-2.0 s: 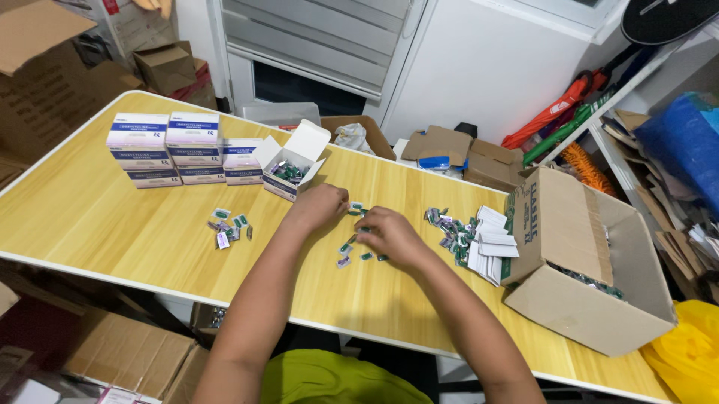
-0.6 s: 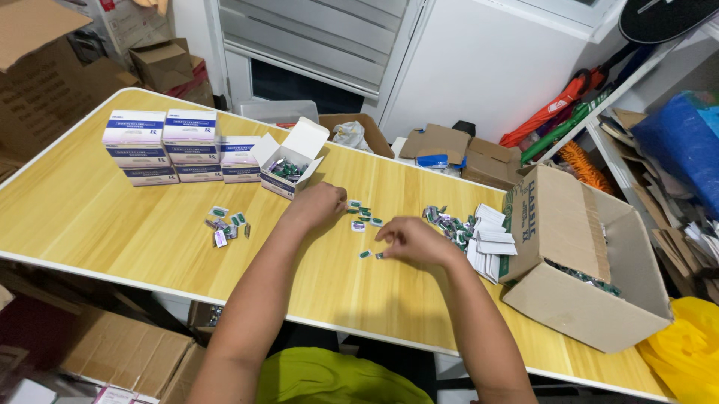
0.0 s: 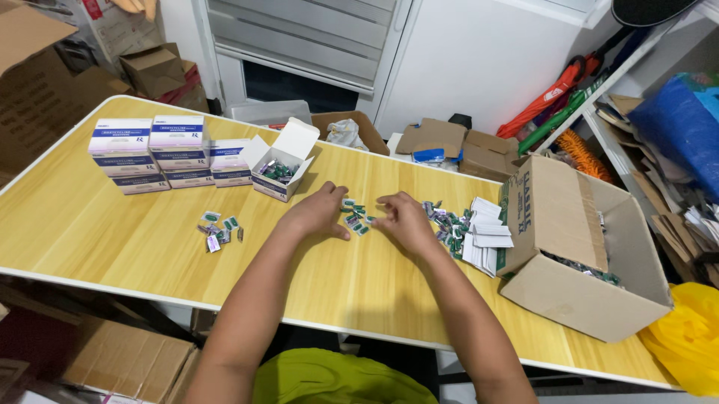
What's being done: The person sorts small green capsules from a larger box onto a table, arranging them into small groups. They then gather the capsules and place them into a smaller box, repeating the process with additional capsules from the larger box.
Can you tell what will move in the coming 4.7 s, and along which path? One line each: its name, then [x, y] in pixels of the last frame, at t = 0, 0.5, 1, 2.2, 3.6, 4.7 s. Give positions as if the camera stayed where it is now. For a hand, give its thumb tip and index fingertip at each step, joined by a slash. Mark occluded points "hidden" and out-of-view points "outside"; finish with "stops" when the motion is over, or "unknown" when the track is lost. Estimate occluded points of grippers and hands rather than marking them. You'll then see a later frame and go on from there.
bunch of green capsule packets: [356, 218] [357, 202] [359, 202] [365, 195] stops
left hand: [345, 241]/[345, 193] [353, 218]/[352, 199] [354, 198]/[355, 186] [403, 254]/[407, 228] [371, 273]/[361, 259] [371, 224]/[366, 223]
right hand: [373, 226]/[379, 206] [359, 210]/[359, 199] [442, 205]/[439, 197] [438, 230]/[431, 224] [438, 242]/[432, 236] [435, 232]/[429, 229]

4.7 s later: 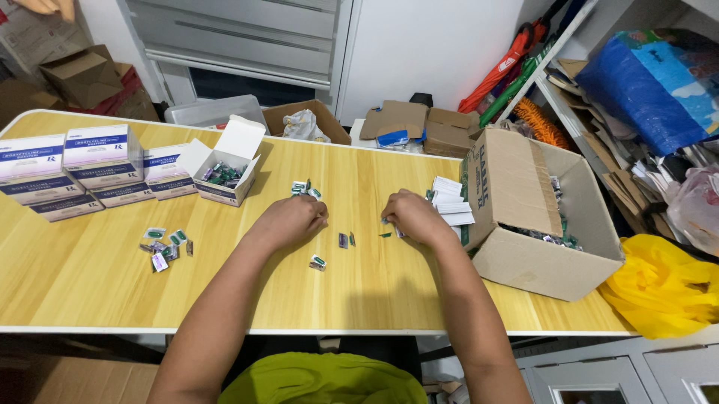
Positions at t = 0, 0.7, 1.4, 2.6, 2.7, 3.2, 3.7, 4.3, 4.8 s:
left hand: [323, 221]/[318, 220] [323, 223]/[317, 221] [322, 221]/[316, 220] [314, 202]/[308, 201] [314, 203]/[309, 202] [316, 205]/[311, 203] [316, 218]/[312, 216] stops
right hand: [391, 220]/[386, 217] [391, 212]/[389, 206] [399, 191]/[396, 189] [347, 222]/[346, 221] [381, 206]/[378, 203] [391, 217]/[391, 211] [353, 220]/[355, 218] [373, 220]/[369, 218] [376, 245]/[371, 229]

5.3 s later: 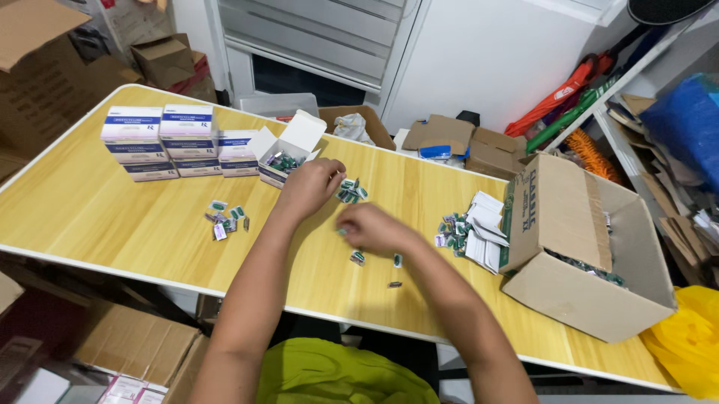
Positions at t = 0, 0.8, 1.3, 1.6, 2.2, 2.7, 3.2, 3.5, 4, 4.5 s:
bunch of green capsule packets: [355, 249] [329, 238] [329, 247] [329, 247] [329, 247] [333, 246] [337, 236] stops
left hand: [343, 176]/[340, 174] [343, 176]/[339, 175] [345, 177]/[339, 177] [344, 178]/[340, 178] [347, 179]/[341, 179] [345, 178]/[340, 178] [356, 185]/[351, 184] [402, 230]/[400, 225] [417, 256]/[409, 253] [415, 255]/[407, 251]
right hand: [352, 237]/[340, 228] [335, 241]/[330, 232] [346, 256]/[342, 241] [388, 246]/[390, 230] [399, 297]/[391, 253] [343, 261]/[341, 238] [429, 221]/[427, 218] [457, 218]/[454, 212] [469, 221]/[469, 207] [443, 234]/[440, 228]

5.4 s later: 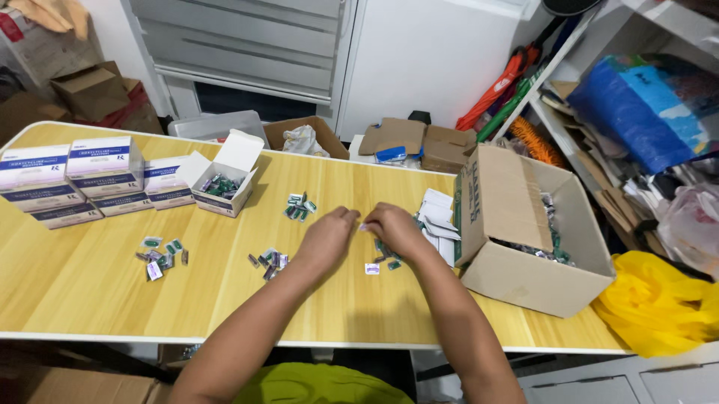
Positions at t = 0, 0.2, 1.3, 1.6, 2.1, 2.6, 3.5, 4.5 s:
left hand: [351, 227]/[356, 219] [335, 223]/[337, 217] [334, 241]/[333, 237] [334, 242]/[332, 237] [340, 238]/[333, 238] [341, 239]/[332, 239] [339, 239]/[332, 238] [333, 245]/[335, 238]
right hand: [366, 232]/[367, 227] [375, 232]/[368, 227] [375, 255]/[369, 243] [371, 246]/[370, 237] [390, 253]/[389, 248] [415, 239]/[411, 239] [376, 237]/[374, 232] [378, 239]/[377, 236]

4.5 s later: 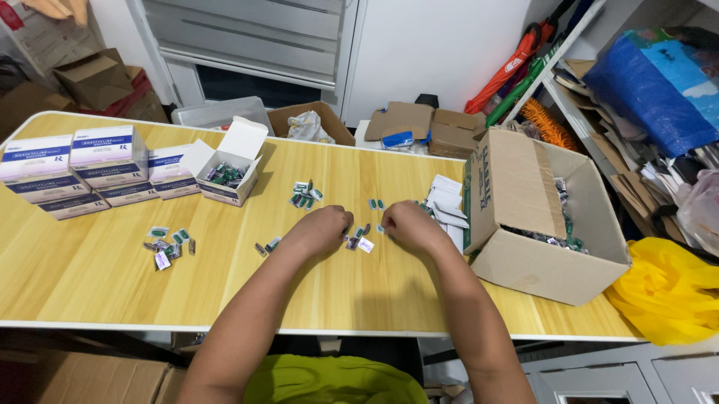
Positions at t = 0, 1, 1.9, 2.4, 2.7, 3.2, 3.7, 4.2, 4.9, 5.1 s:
bunch of green capsule packets: [358, 240] [362, 242] [377, 217] [382, 203] [374, 197] stops
left hand: [343, 237]/[344, 229] [369, 197]/[375, 189] [362, 228]/[362, 228] [385, 210]/[372, 205] [391, 227]/[380, 225] [378, 235]/[377, 226] [384, 258]/[390, 254] [385, 266]/[390, 255] [378, 257]/[381, 257] [369, 262]/[384, 254]
right hand: [388, 231]/[387, 228] [369, 233]/[360, 226] [407, 189]/[407, 181] [421, 198]/[417, 195] [415, 209]/[409, 207] [419, 215]/[413, 213] [417, 226]/[410, 224] [412, 251]/[406, 244] [387, 295]/[386, 285] [407, 261]/[406, 256]

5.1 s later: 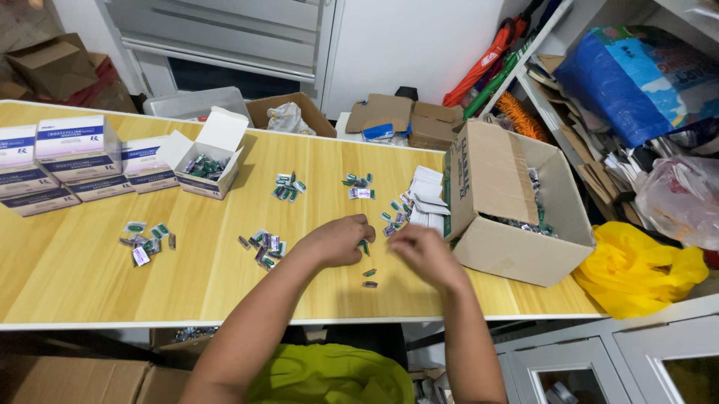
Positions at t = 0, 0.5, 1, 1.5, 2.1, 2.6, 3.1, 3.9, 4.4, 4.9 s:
bunch of green capsule packets: hidden hidden [365, 252] [365, 252] [365, 252] [365, 252] [365, 252] [363, 253] [364, 267] [379, 263]
left hand: [354, 250]/[368, 243] [337, 254]/[348, 252] [359, 221]/[353, 223] [357, 227]/[350, 223] [357, 227]/[349, 223] [355, 229]/[346, 226] [354, 228]/[346, 225] stops
right hand: [390, 248]/[389, 244] [395, 230]/[393, 225] [404, 207]/[400, 204] [384, 220]/[380, 217] [398, 232]/[394, 223] [392, 252]/[392, 242] [399, 254]/[397, 246] [370, 248]/[369, 240] [364, 268]/[359, 259] [395, 271]/[395, 244]

